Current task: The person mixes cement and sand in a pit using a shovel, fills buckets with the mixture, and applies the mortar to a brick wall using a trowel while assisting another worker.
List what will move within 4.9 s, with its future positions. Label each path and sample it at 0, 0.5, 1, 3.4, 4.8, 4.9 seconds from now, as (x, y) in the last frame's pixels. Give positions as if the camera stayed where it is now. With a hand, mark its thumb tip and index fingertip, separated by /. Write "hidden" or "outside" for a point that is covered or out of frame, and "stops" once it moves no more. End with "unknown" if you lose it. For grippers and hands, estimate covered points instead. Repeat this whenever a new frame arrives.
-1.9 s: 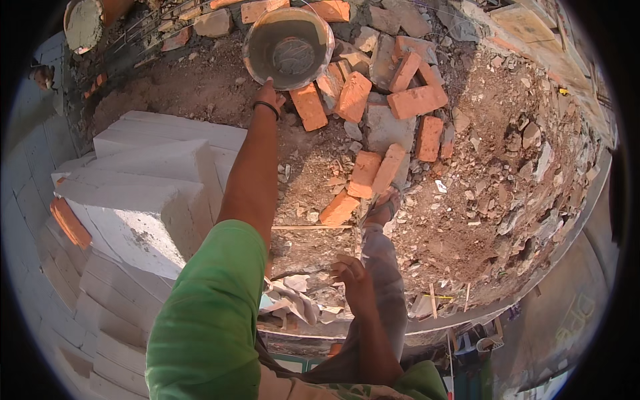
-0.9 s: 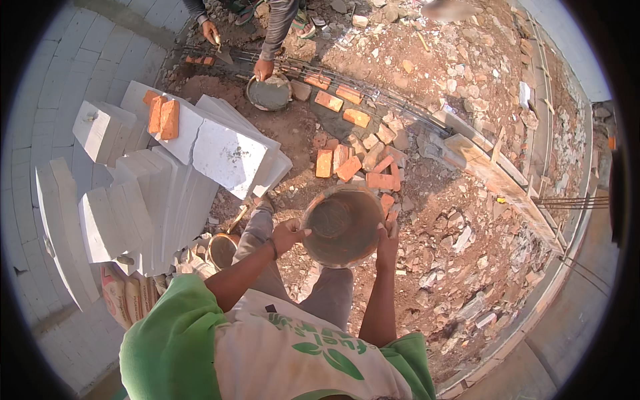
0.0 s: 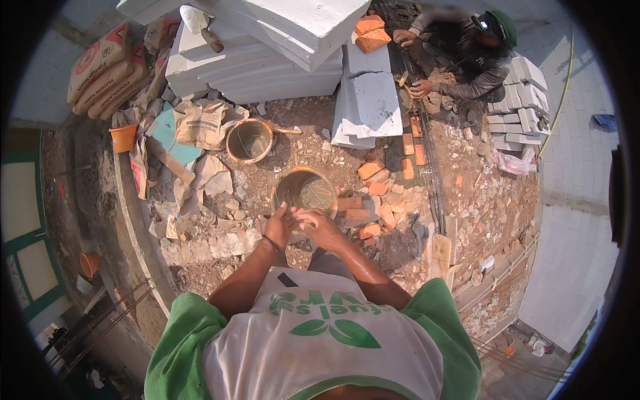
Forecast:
larger mortar-stained orange bucket: (305, 195) (187, 263) (301, 336) (100, 266) (99, 220) (100, 219)
smaller mortar-stained orange bucket: (249, 141) (249, 141) (246, 137) (77, 177) (116, 206) (116, 206)
left hand: (282, 203)/(295, 209) (201, 287)/(208, 288) (292, 368)/(302, 360) (98, 282)/(99, 278) (98, 224)/(99, 223) (99, 223)/(100, 223)
right hand: (303, 227)/(299, 216) (265, 181)/(265, 182) (247, 124)/(246, 131) (69, 170)/(71, 164) (130, 220)/(134, 219) (131, 224)/(135, 223)

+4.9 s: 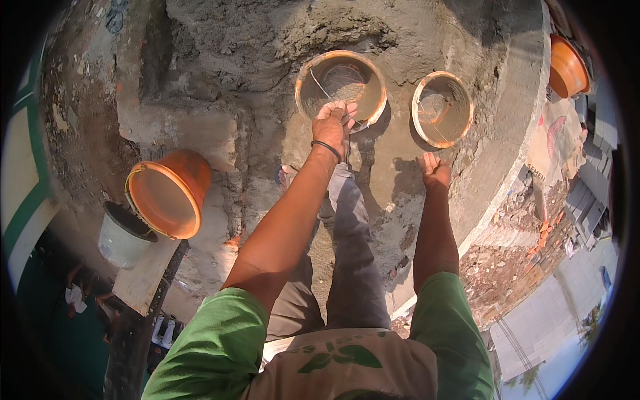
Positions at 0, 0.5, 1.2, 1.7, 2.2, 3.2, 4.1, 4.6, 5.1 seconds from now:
left hand: (341, 104)/(343, 105) (287, 173)/(283, 168) (142, 202)/(147, 201) unknown
right hand: (440, 160)/(434, 156) (391, 239)/(388, 235) (449, 152)/(437, 145) outside outside outside outside outside outside

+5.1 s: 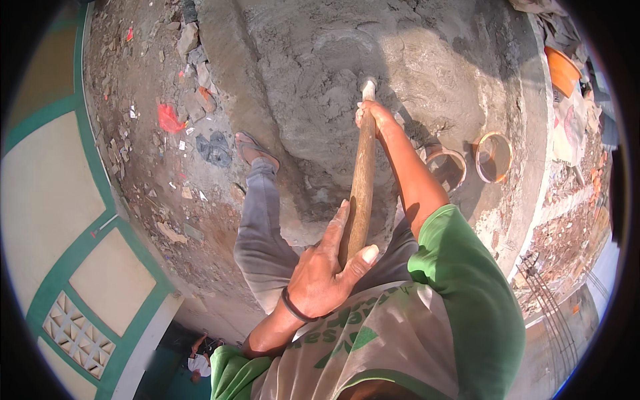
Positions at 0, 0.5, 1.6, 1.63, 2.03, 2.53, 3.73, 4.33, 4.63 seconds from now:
hoe with a long wooden handle: (365, 160) (528, 237) (438, 149) (427, 134) (310, 126) (319, 33) (273, 156) (324, 106) (331, 130)
left hand: (372, 250)/(346, 222) (539, 340)/(550, 292) (374, 233)/(363, 223) (376, 227)/(365, 216) (350, 210)/(341, 207) (340, 120)/(329, 116) (211, 215)/(211, 212) (322, 212)/(309, 205) (328, 212)/(313, 207)
right hand: (360, 104)/(362, 106) (497, 150)/(497, 153) (440, 122)/(439, 123) (426, 104)/(426, 105) (312, 97)/(315, 99) outside/(315, 1) (292, 143)/(295, 142) (335, 57)/(338, 59) (339, 89)/(341, 91)

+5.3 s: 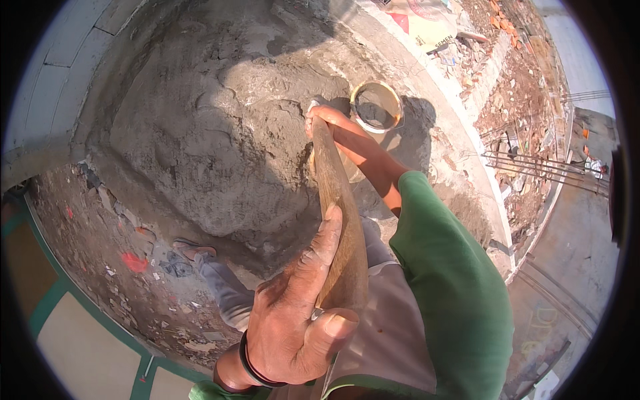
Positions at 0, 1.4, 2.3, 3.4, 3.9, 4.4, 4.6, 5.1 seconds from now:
hoe with a long wooden handle: (329, 175) (266, 211) (384, 209) (279, 156) (262, 222) (329, 217) (335, 235) (328, 205)
left hand: (333, 301)/(317, 223) (249, 283)/(247, 283) (335, 357)/(306, 283) (268, 265)/(265, 259) (224, 289)/(217, 278) (255, 351)/(235, 287) (231, 339)/(217, 285) (253, 255)/(252, 249)
right hand: (310, 114)/(313, 115) (240, 173)/(243, 174) (357, 143)/(357, 146) (239, 130)/(243, 128) (228, 180)/(231, 180) (303, 157)/(305, 160) (342, 161)/(344, 165) (314, 185)/(318, 182)

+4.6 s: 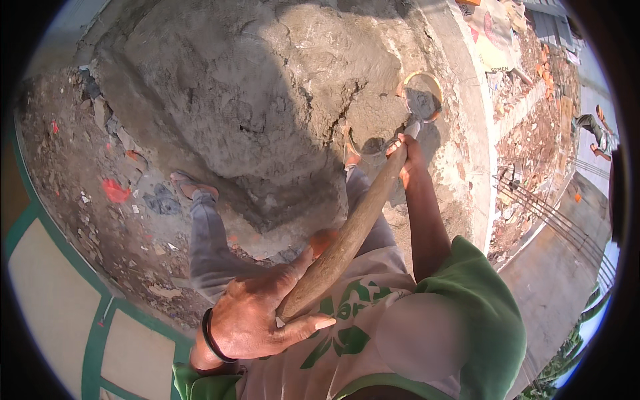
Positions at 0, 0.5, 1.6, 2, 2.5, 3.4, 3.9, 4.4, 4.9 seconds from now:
larger mortar-stained orange bucket: (372, 131) (372, 131) (367, 128) (396, 143) (447, 190) (445, 204) (468, 215) (525, 189) (538, 154)
smaller mortar-stained orange bucket: (421, 97) (421, 97) (421, 97) (421, 97) (421, 97) (413, 113) (391, 152) (441, 98) (501, 65)
hoe with a long wooden handle: (372, 205) (350, 172) (274, 102) (289, 84) (289, 84) (289, 84) (289, 84) (289, 84) hidden
left hand: (322, 325)/(304, 252) (258, 207)/(257, 201) (217, 190)/(200, 180) (203, 311)/(186, 309) (430, 113)/(422, 105) (419, 109)/(414, 116) (406, 123)/(404, 132) (441, 85)/(440, 96) (507, 41)/(509, 50)
right hand: (400, 135)/(400, 139) (353, 148)/(356, 146) (372, 153)/(369, 153) (406, 162)/(400, 154) (447, 213)/(445, 214) (447, 227)/(445, 222) (470, 232)/(469, 230) (525, 220)/(527, 213) (537, 182)/(538, 180)

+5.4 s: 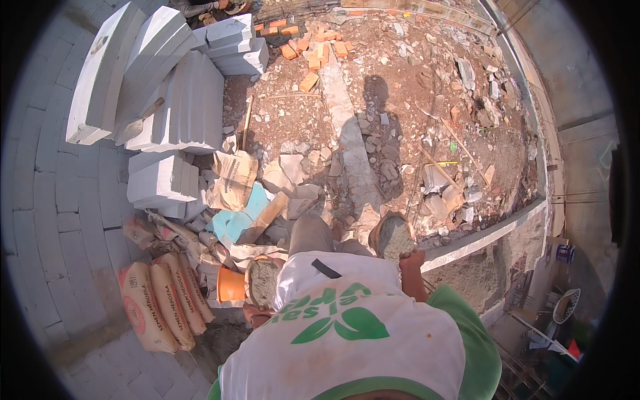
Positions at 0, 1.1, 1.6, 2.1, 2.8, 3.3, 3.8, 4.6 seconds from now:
larger mortar-stained orange bucket: (393, 238) hidden (373, 44) (350, 33) (345, 34) stops
smaller mortar-stained orange bucket: (264, 282) (258, 135) (261, 81) (286, 47) (281, 45) (281, 51) (287, 51) (287, 51)
left hand: (245, 302)/(250, 305) (235, 152)/(243, 153) (228, 94)/(232, 94) (262, 55)/(263, 54) (276, 52)/(278, 53) (280, 54)/(282, 57) (280, 69)/(276, 76) (234, 103)/(232, 104)
right hand: (418, 249)/(415, 250) (424, 128)/(416, 129) (398, 63)/(390, 64) (374, 44)/(367, 48) (378, 72)/(377, 78) (367, 84)/(368, 88) (373, 84)/(373, 89) (346, 32)/(345, 35)

